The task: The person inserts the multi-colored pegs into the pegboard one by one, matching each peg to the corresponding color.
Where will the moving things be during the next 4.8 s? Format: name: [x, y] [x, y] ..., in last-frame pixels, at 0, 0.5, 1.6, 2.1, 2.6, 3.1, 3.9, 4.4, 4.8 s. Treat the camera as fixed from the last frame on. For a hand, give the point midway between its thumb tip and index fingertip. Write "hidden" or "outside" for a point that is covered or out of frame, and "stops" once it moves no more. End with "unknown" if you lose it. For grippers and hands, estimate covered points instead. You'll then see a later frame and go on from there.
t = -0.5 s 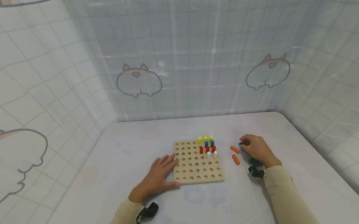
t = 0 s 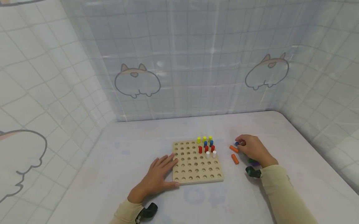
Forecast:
blue peg: [237, 144] [237, 144] [240, 136] [240, 136] [239, 136] [234, 136] [226, 132] [223, 133] [216, 133]
right hand: [233, 145] [233, 146] [237, 134] [237, 134] [237, 134] [232, 134] [224, 129] [220, 130] [214, 130]

